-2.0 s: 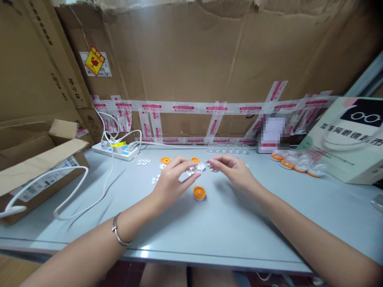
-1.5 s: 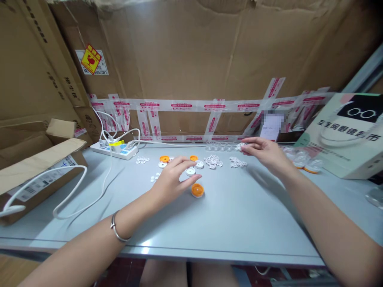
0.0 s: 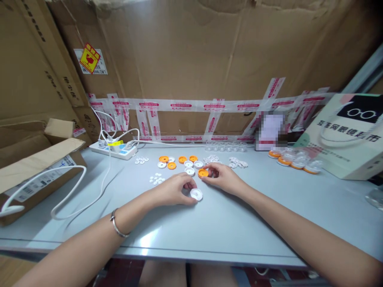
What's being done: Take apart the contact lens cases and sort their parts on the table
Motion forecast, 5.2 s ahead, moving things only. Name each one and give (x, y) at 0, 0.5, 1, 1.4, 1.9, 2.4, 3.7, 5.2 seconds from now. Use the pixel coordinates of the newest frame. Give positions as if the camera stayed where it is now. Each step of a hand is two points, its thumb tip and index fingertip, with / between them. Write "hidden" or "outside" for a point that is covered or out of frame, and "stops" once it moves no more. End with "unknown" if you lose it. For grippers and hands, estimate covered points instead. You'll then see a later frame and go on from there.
left hand: (195, 201)/(197, 192) (195, 203)/(197, 192) (195, 194)/(197, 194) (195, 195)/(196, 198) (190, 191)/(190, 194) (158, 172)/(159, 175) (200, 196)/(197, 198) (191, 186)/(189, 186)
right hand: (202, 178)/(202, 171) (206, 174)/(203, 169) (194, 203)/(197, 192) (195, 205)/(196, 195) (196, 204)/(195, 193) (197, 204)/(194, 192) (196, 204)/(197, 195) (196, 202)/(194, 191)

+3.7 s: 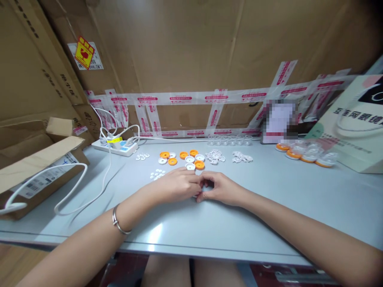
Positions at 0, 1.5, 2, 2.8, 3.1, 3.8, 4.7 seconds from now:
left hand: (200, 193)/(197, 195) (190, 182)/(189, 182) (197, 189)/(192, 189) (198, 189)/(192, 189) (193, 182)/(192, 184) (167, 165)/(168, 166) (177, 172)/(181, 174)

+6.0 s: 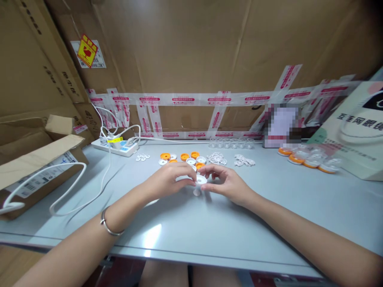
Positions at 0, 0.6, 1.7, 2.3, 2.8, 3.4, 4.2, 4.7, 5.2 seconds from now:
white round base: (200, 180) (164, 161) stops
orange cap: (296, 160) (296, 160) (294, 159) (270, 177) (207, 196) (201, 195) (197, 191) stops
white round base: hidden hidden hidden (269, 181) (206, 200) (200, 199) hidden hidden hidden
small white gear: (197, 192) (197, 192) (200, 190) (162, 144) (136, 156) hidden hidden hidden hidden
clear plastic cup: (299, 154) (299, 154) (297, 151) (274, 168) (210, 188) (204, 188) (201, 184) stops
white lens holder stem: hidden hidden hidden (272, 171) (209, 189) (203, 189) (200, 185) stops
left hand: (193, 181)/(194, 183) (159, 161)/(162, 164) (199, 192)/(200, 194) (160, 146)/(159, 146) (132, 154)/(135, 157) (146, 151)/(149, 149) (209, 206)/(195, 191) (203, 205)/(201, 192) (203, 205)/(199, 193)
right hand: (200, 187)/(199, 172) (210, 166)/(207, 160) (287, 154)/(296, 149) (268, 171)/(269, 168) (211, 197)/(206, 188) (201, 207)/(200, 187) (195, 196)/(205, 187) (199, 196)/(202, 189) (196, 190)/(195, 182)

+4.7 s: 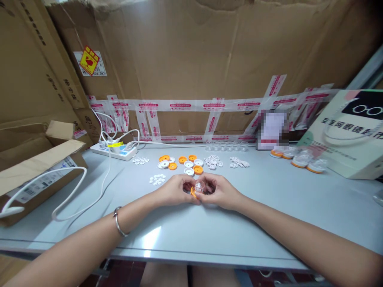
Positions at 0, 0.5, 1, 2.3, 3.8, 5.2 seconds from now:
clear plastic cup: (200, 187) (201, 185) (218, 160) hidden hidden hidden
white lens holder stem: (198, 187) (199, 187) (197, 187) (196, 187) (208, 172) (202, 176)
left hand: (201, 204)/(199, 193) (201, 205)/(197, 194) (201, 205)/(197, 192) (202, 205)/(195, 191) (199, 206)/(203, 190) (197, 178)/(206, 175)
right hand: (197, 196)/(200, 189) (195, 190)/(193, 183) (211, 165)/(215, 157) (190, 196)/(195, 190) (203, 177)/(201, 166) (202, 175)/(197, 171)

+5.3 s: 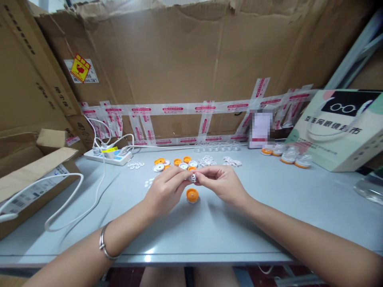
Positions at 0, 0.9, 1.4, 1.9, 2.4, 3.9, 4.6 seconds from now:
white lens holder stem: (193, 178) (189, 170) (185, 167) (176, 161) (178, 152) (191, 168) (194, 174)
white lens basket lid: hidden (193, 171) (192, 174) (209, 157) (205, 162) hidden hidden
white lens basket lid: hidden hidden hidden hidden (179, 150) (192, 168) (195, 173)
left hand: (189, 179)/(197, 177) (189, 173)/(185, 167) (189, 172)/(187, 170) (180, 165)/(178, 163) (179, 154)/(182, 153) (185, 173)/(193, 168) (190, 177)/(197, 171)
right hand: (193, 176)/(190, 174) (190, 176)/(190, 169) (197, 173)/(194, 181) (208, 156)/(210, 160) (205, 161)/(206, 163) (192, 165)/(188, 168) (190, 174)/(192, 172)

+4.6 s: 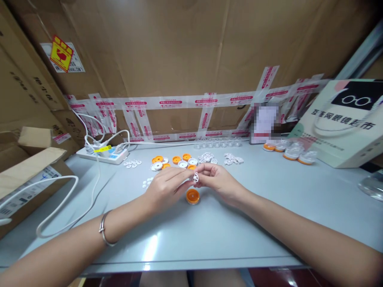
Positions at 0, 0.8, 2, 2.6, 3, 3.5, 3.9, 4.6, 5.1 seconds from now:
orange cap: (192, 196) (192, 196) (192, 196) (194, 194) (193, 194) (202, 179) (201, 177) (196, 176) (196, 176)
white round base: (192, 202) (192, 202) (192, 202) (194, 199) (192, 199) (192, 196) (193, 195) stops
white lens holder stem: (195, 178) (188, 174) (237, 159) hidden hidden hidden hidden hidden hidden
white lens basket lid: (196, 177) (212, 159) hidden hidden hidden hidden hidden hidden hidden
left hand: (191, 182)/(198, 175) (191, 180)/(191, 173) (196, 213)/(195, 192) (199, 207)/(191, 195) (192, 202)/(191, 195) (192, 202)/(192, 194) (192, 204)/(195, 194) (193, 199)/(192, 190) (193, 195)/(191, 194)
right hand: (191, 179)/(193, 175) (212, 159)/(211, 160) (234, 159)/(243, 161) (192, 211)/(194, 192) (196, 202)/(195, 184) (203, 183)/(202, 171) (200, 181)/(201, 171) (200, 200)/(196, 189) (197, 201)/(199, 194)

